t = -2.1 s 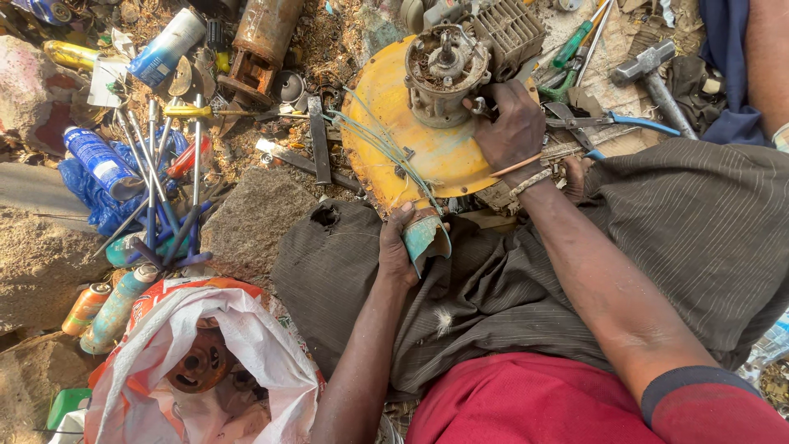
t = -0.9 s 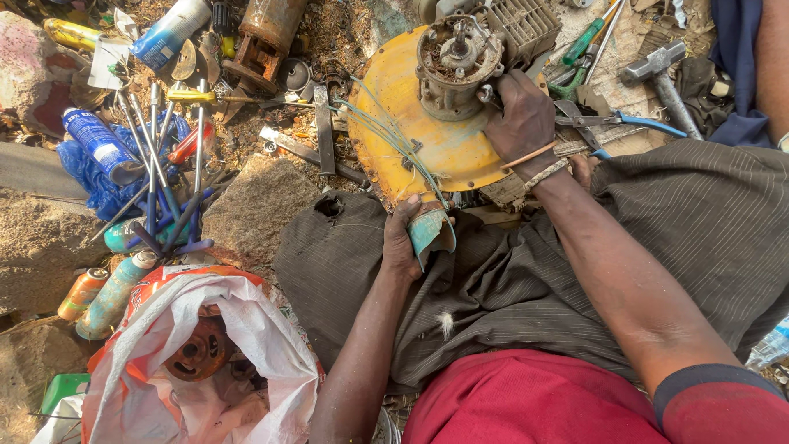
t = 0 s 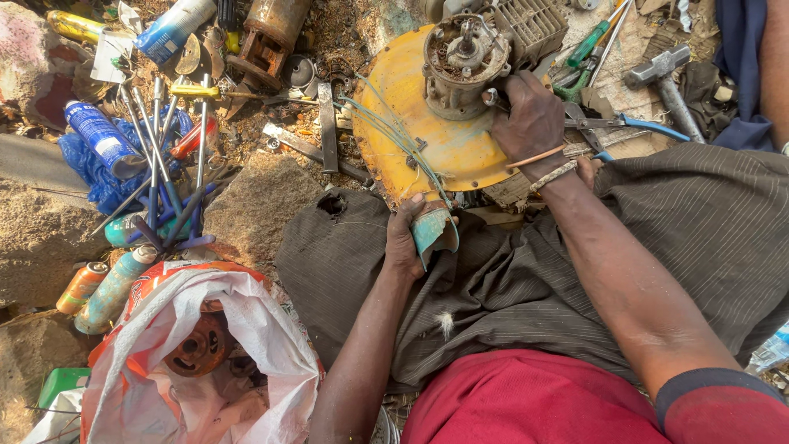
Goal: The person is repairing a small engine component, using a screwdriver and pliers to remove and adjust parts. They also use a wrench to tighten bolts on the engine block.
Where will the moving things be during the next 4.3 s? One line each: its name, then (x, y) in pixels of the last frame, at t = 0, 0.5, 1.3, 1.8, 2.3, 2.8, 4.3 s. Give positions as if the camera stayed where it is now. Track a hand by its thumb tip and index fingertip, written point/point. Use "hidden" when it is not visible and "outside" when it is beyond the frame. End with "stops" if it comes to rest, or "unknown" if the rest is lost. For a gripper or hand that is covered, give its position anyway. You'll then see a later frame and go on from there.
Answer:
small silver wrench: (494, 99) (495, 99) (491, 94) (491, 95) (492, 104) (502, 139) (502, 136)
left hand: (415, 198)/(435, 197) (415, 198)/(432, 195) (414, 199)/(431, 196) (414, 198)/(428, 193) (437, 224)/(433, 210) (528, 308)/(519, 273) (469, 110)/(489, 51)
right hand: (498, 105)/(511, 102) (495, 103)/(505, 100) (487, 100)/(503, 100) (487, 104)/(504, 98) (494, 112)/(500, 96) (498, 135)/(498, 131) (501, 141)/(498, 138)

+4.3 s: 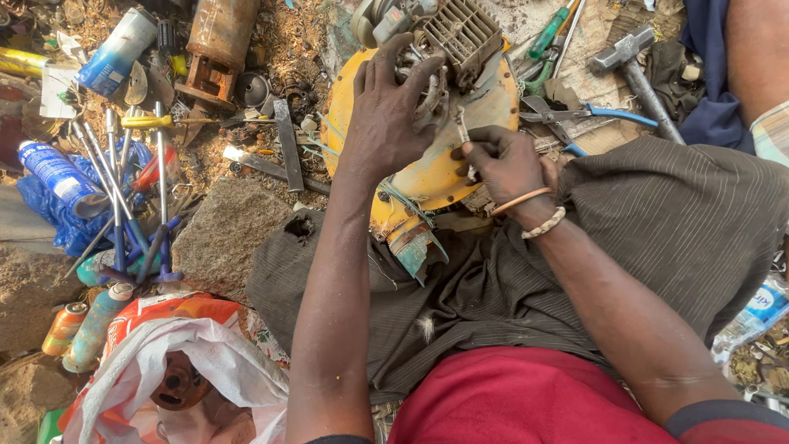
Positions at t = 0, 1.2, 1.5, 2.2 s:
small silver wrench: (466, 141) (444, 143) (453, 141) (446, 147)
right hand: (464, 146)/(463, 141) (441, 143)/(442, 143) (450, 143)/(451, 143) (442, 148)/(442, 146)

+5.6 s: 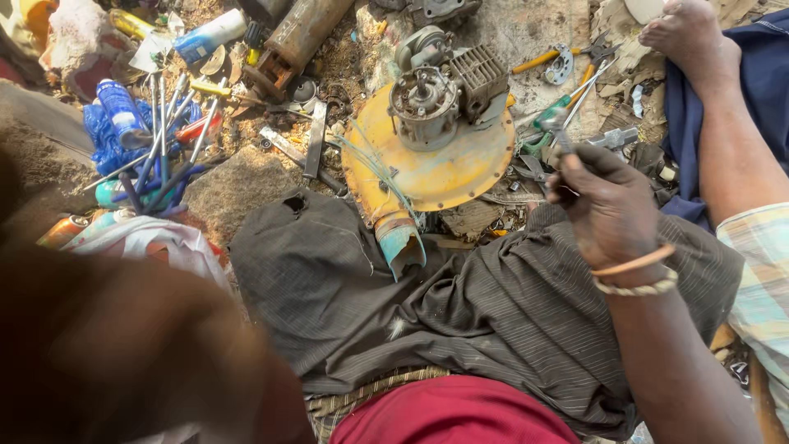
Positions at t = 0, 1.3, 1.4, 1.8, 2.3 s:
small silver wrench: (566, 150) (486, 143) (495, 134) (458, 176) (453, 170)
left hand: (291, 144)/(194, 104) (439, 153)/(430, 157) (446, 150)/(437, 153) (454, 157)/(451, 163) (447, 149)/(445, 152)
right hand: (575, 159)/(572, 150) (502, 135)/(496, 138) (513, 131)/(505, 136) (456, 190)/(451, 200) (452, 179)/(449, 190)

